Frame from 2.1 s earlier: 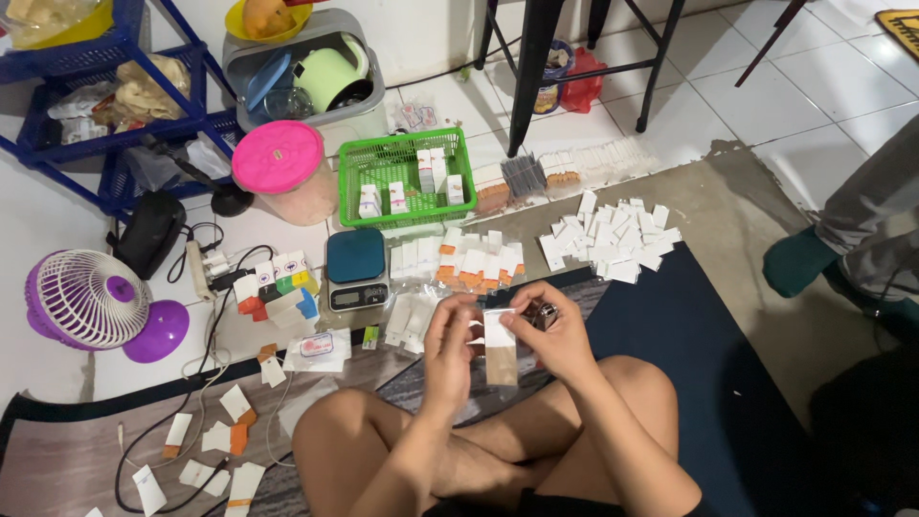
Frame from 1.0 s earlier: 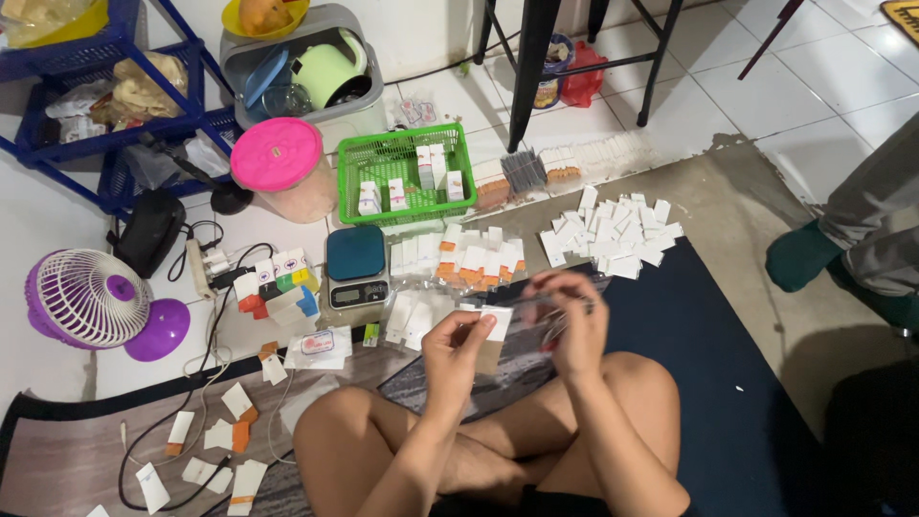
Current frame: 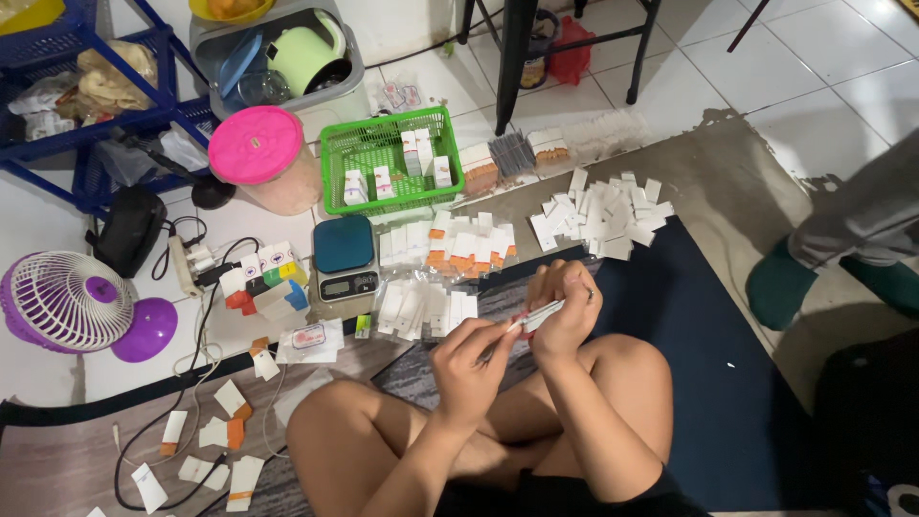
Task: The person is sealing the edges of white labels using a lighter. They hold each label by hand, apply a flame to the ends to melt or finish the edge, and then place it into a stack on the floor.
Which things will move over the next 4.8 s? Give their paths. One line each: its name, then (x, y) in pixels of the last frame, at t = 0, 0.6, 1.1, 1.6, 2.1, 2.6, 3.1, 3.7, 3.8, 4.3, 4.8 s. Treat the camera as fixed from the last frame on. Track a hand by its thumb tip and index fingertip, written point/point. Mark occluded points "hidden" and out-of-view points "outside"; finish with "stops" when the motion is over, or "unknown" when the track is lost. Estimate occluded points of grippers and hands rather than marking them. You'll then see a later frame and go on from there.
small red and metal stapler: (541, 316) (542, 339) (567, 300) (583, 294) (575, 296) (530, 327) (536, 322) (552, 312) (550, 312) (546, 313) (564, 316)
white label in clear sleeve: (503, 332) (468, 340) (538, 269) hidden hidden hidden hidden hidden hidden hidden hidden
white label in clear sleeve: hidden hidden hidden hidden (461, 300) (470, 311) (483, 316) (499, 311) (498, 309) (499, 325) (505, 319)
left hand: (518, 325)/(513, 330) (466, 337)/(474, 324) (470, 297)/(466, 293) (470, 309)/(459, 304) (462, 307)/(454, 297) (484, 291)/(477, 294) (483, 299)/(476, 293) (468, 311)/(469, 309) (466, 311)/(468, 308) (491, 319)/(488, 311) (492, 311)/(489, 303)
right hand: (568, 270)/(557, 301) (538, 295)/(528, 301) (549, 278)/(549, 276) (564, 279)/(565, 275) (558, 278)/(557, 275) (490, 325)/(492, 305) (506, 312)/(508, 310) (518, 304)/(523, 303) (515, 302)/(521, 301) (507, 312)/(514, 308) (531, 297)/(521, 299)

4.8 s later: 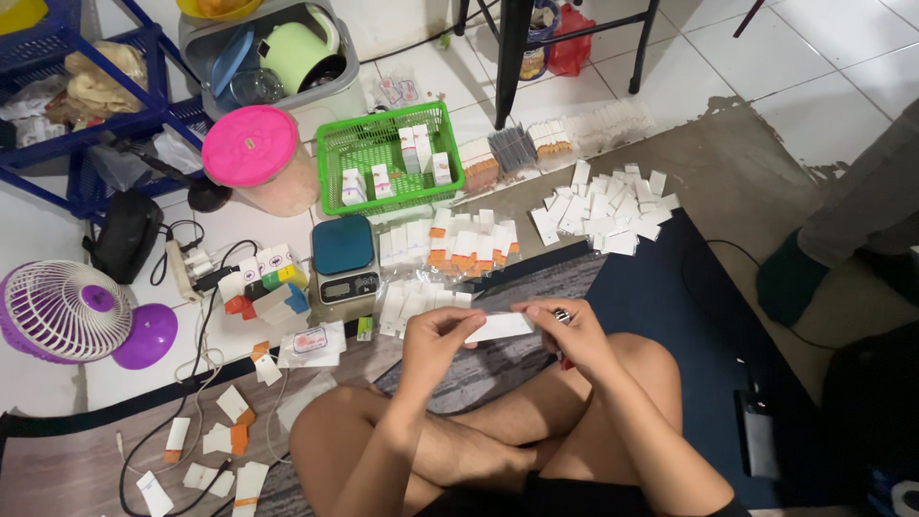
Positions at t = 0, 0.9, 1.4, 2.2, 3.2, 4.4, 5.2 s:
small red and metal stapler: (561, 322) (567, 326) (543, 321) (536, 343) (583, 356) (552, 325) (539, 320)
white label in clear sleeve: (500, 326) (498, 325) (484, 309) (484, 309) (459, 314) (498, 365) (491, 346)
left hand: (486, 318)/(483, 310) (492, 338)/(487, 325) (501, 307)/(495, 333) (468, 304)/(470, 309) (437, 299)/(436, 297) (496, 337)/(490, 337) (494, 326)/(492, 326)
right hand: (526, 303)/(517, 305) (525, 335)/(520, 322) (501, 317)/(503, 294) (503, 328)/(500, 331) (570, 358)/(563, 344) (502, 333)/(511, 333) (495, 316)/(508, 303)

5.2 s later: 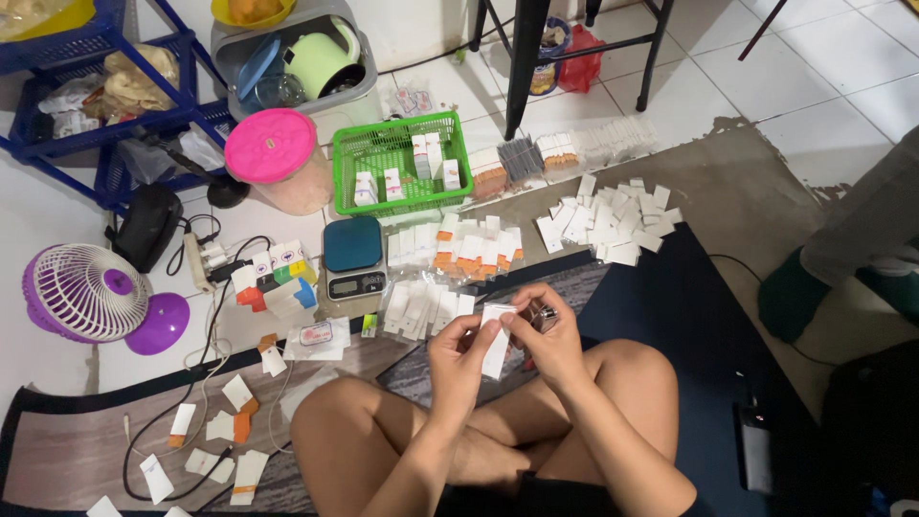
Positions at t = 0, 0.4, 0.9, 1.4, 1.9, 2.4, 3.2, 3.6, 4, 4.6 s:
small red and metal stapler: (543, 319) (542, 319) (549, 322) (545, 325) (547, 321) (526, 349) (582, 290) (579, 292) (546, 308) (547, 319)
white label in clear sleeve: hidden hidden hidden hidden hidden hidden hidden (466, 308) (473, 304) (495, 305)
left hand: (500, 322)/(498, 322) (491, 318)/(489, 322) (513, 327)/(509, 331) (520, 334)/(518, 338) (496, 362)/(495, 339) (494, 344)/(475, 324) (480, 332)/(460, 316) (459, 317)/(456, 311) (486, 295)/(476, 291) (474, 295)/(473, 293)
right hand: (501, 314)/(514, 302) (507, 309)/(506, 312) (576, 279)/(557, 308) (570, 278)/(557, 311) (568, 280)/(559, 292) (495, 346)/(500, 334) (561, 283)/(565, 277) (562, 286)/(564, 278) (512, 305)/(512, 297) (515, 309)/(517, 309)

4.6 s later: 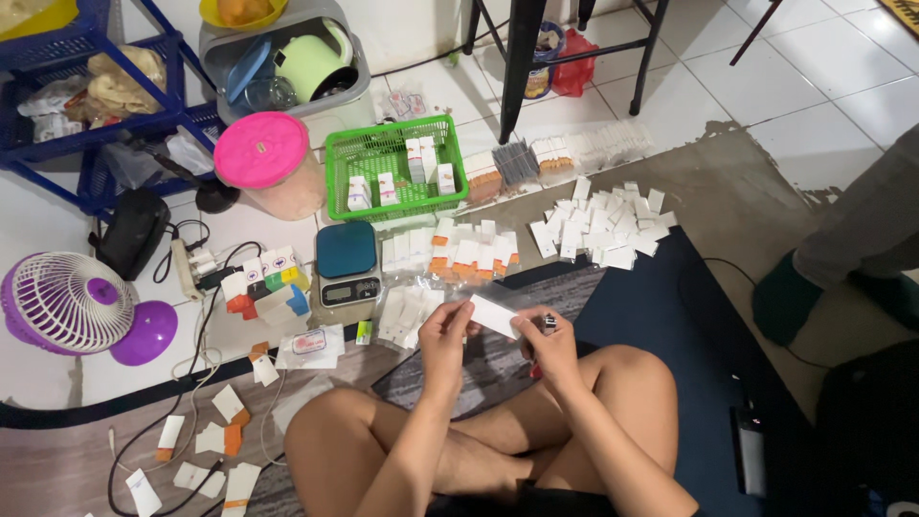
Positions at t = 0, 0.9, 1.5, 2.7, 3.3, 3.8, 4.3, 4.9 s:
small red and metal stapler: (546, 327) (556, 322) (580, 346) (539, 337) (540, 348) (537, 350) (540, 319) (547, 333)
white label in clear sleeve: (492, 314) (498, 327) (509, 361) (485, 318) (489, 316) (486, 314) (498, 355) (498, 367)
left hand: (471, 304)/(470, 302) (486, 320)/(483, 313) (491, 352)/(498, 347) (501, 324)/(498, 339) (460, 309)/(465, 312) (457, 301)/(460, 302) (494, 326)/(489, 321) (491, 329)/(492, 337)
right hand: (513, 318)/(515, 318) (520, 317)/(519, 310) (538, 356)/(530, 351) (497, 333)/(506, 347) (505, 337)/(504, 344) (502, 345)/(503, 331) (501, 323)/(501, 310) (497, 338)/(503, 334)

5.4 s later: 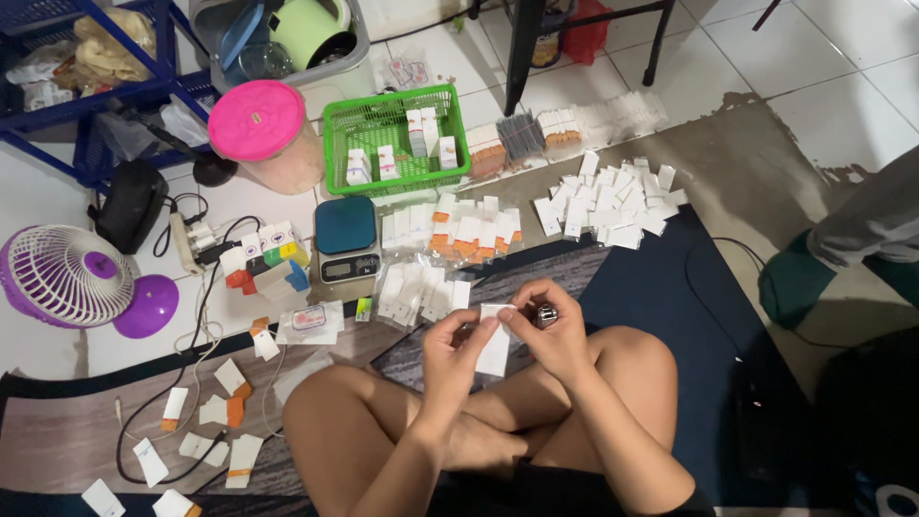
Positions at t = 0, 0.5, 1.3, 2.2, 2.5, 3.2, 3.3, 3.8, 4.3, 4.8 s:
small red and metal stapler: (544, 316) (573, 310) (547, 315) (541, 335) (585, 270) (563, 270) (563, 271) (558, 294) (531, 316) (511, 342)
white label in clear sleeve: (494, 340) (502, 339) (504, 341) (509, 309) (558, 216) hidden hidden hidden hidden hidden
white label in clear sleeve: hidden hidden hidden hidden hidden (445, 291) (444, 290) (424, 269) (411, 317) (400, 346)
left hand: (493, 320)/(488, 319) (505, 323)/(497, 329) (521, 332)/(515, 333) (478, 321)/(470, 315) (450, 282)/(443, 282) (452, 312)/(437, 297) (444, 303)/(437, 296) (427, 280)/(423, 271) (434, 325)/(424, 319) (441, 354)/(424, 331)
right hand: (502, 311)/(518, 304) (586, 276)/(590, 274) (562, 272)/(563, 272) (514, 320)/(518, 320) (567, 241)/(577, 244) (545, 261)/(545, 260) (544, 261)/(545, 260) (541, 305)/(544, 289) (533, 328)/(533, 312) (475, 360)/(477, 334)

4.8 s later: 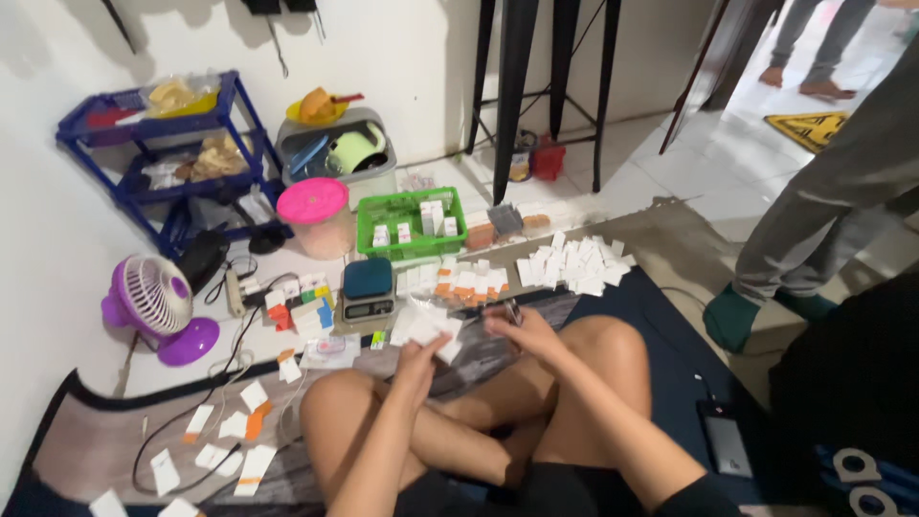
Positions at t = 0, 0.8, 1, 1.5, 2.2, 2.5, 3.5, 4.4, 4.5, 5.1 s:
small red and metal stapler: (513, 313) (538, 285) (542, 280) (527, 256) (529, 260) (542, 263) (563, 242) (545, 242) (540, 251) (535, 268)
white label in clear sleeve: (427, 330) (476, 292) (477, 290) (477, 266) (482, 273) (491, 277) (506, 250) (491, 243) (489, 248) (485, 257)
left hand: (459, 330)/(444, 326) (458, 279)/(455, 275) (460, 278)/(458, 274) (457, 266)/(457, 269) (475, 271)/(473, 267) (478, 272)/(476, 272) (490, 243)/(496, 241) (488, 238)/(484, 252) (488, 243)/(482, 256) (497, 247)/(504, 249)
right hand: (486, 322)/(486, 315) (502, 281)/(501, 279) (503, 280)/(502, 279) (499, 255)/(496, 261) (498, 265)/(497, 268) (512, 267)/(508, 265) (529, 257)/(525, 254) (508, 250)/(509, 239) (507, 259)/(507, 255) (497, 270)/(497, 269)

